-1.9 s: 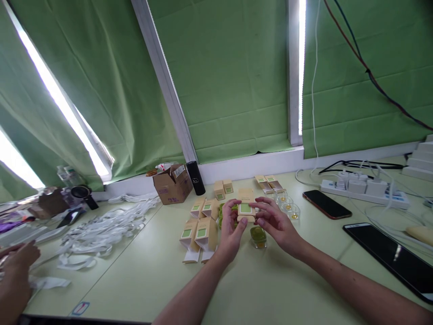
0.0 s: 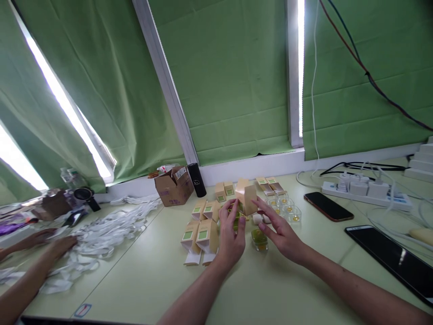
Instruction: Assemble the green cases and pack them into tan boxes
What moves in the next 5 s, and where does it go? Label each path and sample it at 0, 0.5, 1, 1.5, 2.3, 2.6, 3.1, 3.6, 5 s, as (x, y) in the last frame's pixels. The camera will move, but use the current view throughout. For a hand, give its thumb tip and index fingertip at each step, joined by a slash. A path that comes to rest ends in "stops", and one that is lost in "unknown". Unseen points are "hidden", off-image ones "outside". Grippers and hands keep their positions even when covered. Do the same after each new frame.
tan cardboard box with green label: (246, 197) (238, 206) (243, 219) (252, 235) (254, 238) stops
clear case with green lid: (259, 238) (259, 238) (262, 234) (266, 231) (267, 232) (266, 232) (267, 231) (263, 204) (252, 231)
left hand: (243, 217)/(241, 201) (240, 211)/(231, 202) (242, 227)/(240, 212) (246, 237)/(242, 217) (243, 224)/(243, 214) (243, 221)/(241, 213) (241, 228)/(241, 210) (240, 233)/(241, 210) (240, 234)/(241, 211)
right hand: (258, 223)/(252, 202) (261, 228)/(251, 221) (268, 240)/(260, 230) (272, 238)/(265, 228) (270, 238)/(266, 229) (270, 238)/(266, 229) (270, 237)/(266, 229) (268, 206)/(264, 199) (258, 235)/(254, 229)

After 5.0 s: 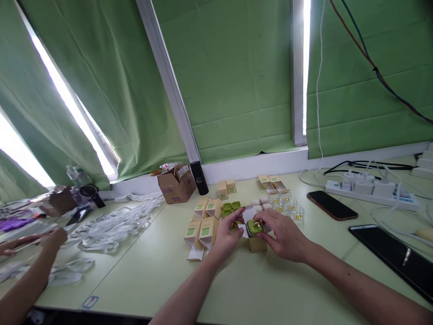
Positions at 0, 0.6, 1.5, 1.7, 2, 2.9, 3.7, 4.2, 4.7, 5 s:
left hand: (242, 232)/(244, 208) (243, 232)/(245, 208) (244, 231)/(245, 208) (243, 231)/(244, 209) (240, 227)/(244, 209) (250, 226)/(243, 213) (250, 229)/(242, 215) (250, 228)/(241, 215) (248, 228)/(247, 228) (246, 229)/(247, 227)
right hand: (261, 232)/(256, 227) (258, 225)/(256, 231) (258, 225)/(254, 232) (264, 214)/(256, 217) (263, 213)/(260, 211) (259, 220)/(259, 212) (253, 226)/(255, 214) (253, 226)/(254, 216) (257, 226)/(255, 221) (261, 228)/(259, 228)

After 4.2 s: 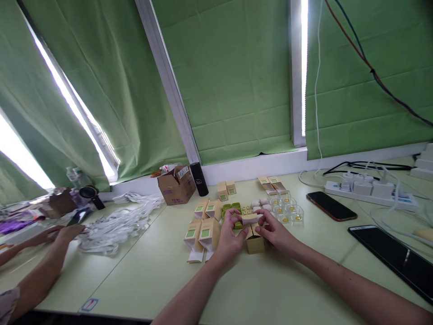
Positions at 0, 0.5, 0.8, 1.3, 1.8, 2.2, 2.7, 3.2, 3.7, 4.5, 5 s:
left hand: (250, 229)/(241, 216) (248, 230)/(247, 229) (246, 230)/(247, 228) (245, 234)/(247, 232) (246, 238)/(247, 238) (247, 240)/(248, 243) (243, 231)/(247, 230) (240, 228)/(242, 237) (239, 229)/(244, 233) (249, 231)/(248, 216) (253, 233)/(257, 215)
right hand: (253, 227)/(254, 217) (257, 227)/(255, 222) (260, 229)/(259, 229) (261, 230)/(261, 232) (263, 233)/(262, 238) (264, 236)/(263, 241) (265, 239)/(261, 236) (267, 225)/(265, 221) (268, 233)/(263, 226) (272, 237)/(268, 236) (270, 236)/(267, 234)

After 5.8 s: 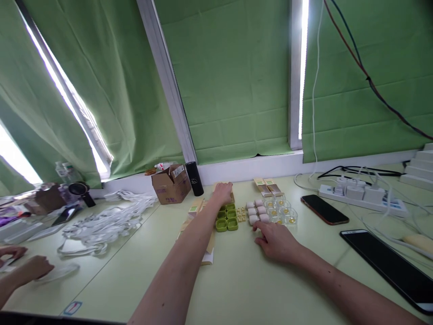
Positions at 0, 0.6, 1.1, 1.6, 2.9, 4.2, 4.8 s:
green square lid: (232, 225) (232, 225) (232, 225) (232, 225) (232, 225) (247, 225) (246, 223)
left hand: (235, 195)/(233, 189) (235, 209)/(236, 199) (235, 208)/(234, 195) (234, 206)/(233, 194) (228, 231)/(226, 235) (239, 230)/(245, 220) (238, 225)/(240, 219)
right hand: (260, 240)/(256, 233) (260, 240)/(255, 232) (260, 241)/(255, 232) (260, 241)/(255, 232) (259, 241)/(255, 236) (253, 225)/(250, 214) (249, 229)/(247, 219)

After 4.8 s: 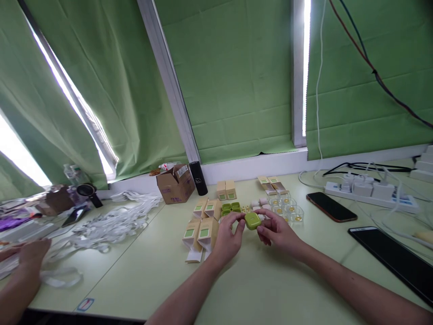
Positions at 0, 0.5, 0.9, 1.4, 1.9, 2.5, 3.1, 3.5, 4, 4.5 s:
green square lid: (252, 220) (255, 228) (240, 214) (235, 211) (235, 212) (238, 214) (245, 219) (248, 222) (250, 225) (251, 226)
small gold ring fitting: hidden hidden hidden hidden (249, 215) (255, 222) (256, 216) (255, 221) (255, 227) hidden
left hand: (244, 222)/(246, 217) (250, 236)/(258, 218) (245, 224)/(238, 207) (240, 222)/(231, 206) (240, 222)/(232, 206) (243, 224)/(235, 208) (248, 230)/(244, 212) (249, 233)/(249, 215) (251, 233)/(252, 217) (252, 235)/(252, 217)
right hand: (256, 226)/(253, 216) (256, 225)/(252, 224) (261, 223)/(259, 228) (261, 229)/(253, 229) (257, 224)/(250, 226) (256, 220)/(253, 215) (258, 217)/(258, 214) (256, 223)/(256, 221) (259, 223)/(254, 225) (258, 223)/(255, 228)

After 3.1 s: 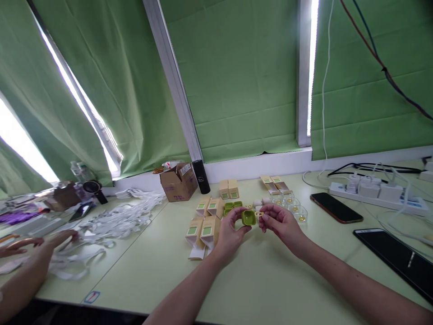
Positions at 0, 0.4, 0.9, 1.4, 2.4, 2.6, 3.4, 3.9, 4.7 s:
green square lid: (248, 218) (251, 220) (253, 224) (254, 225) (253, 223) (252, 221) (257, 221) stops
small gold ring fitting: (259, 215) (258, 220) (258, 226) hidden hidden hidden (250, 218) stops
left hand: (251, 228)/(247, 211) (252, 231)/(252, 214) (254, 232)/(255, 215) (255, 233)/(256, 216) (252, 230)/(254, 213) (253, 228)/(252, 212) (249, 226)/(249, 214) (250, 224)/(251, 226) (252, 222)/(250, 227)
right hand: (262, 216)/(261, 213) (259, 221)/(259, 219) (262, 222)/(257, 224) (261, 222)/(259, 227) (264, 227)/(256, 222) (263, 228)/(254, 214) (260, 227)/(256, 214) (260, 227)/(257, 217) (259, 227)/(257, 218)

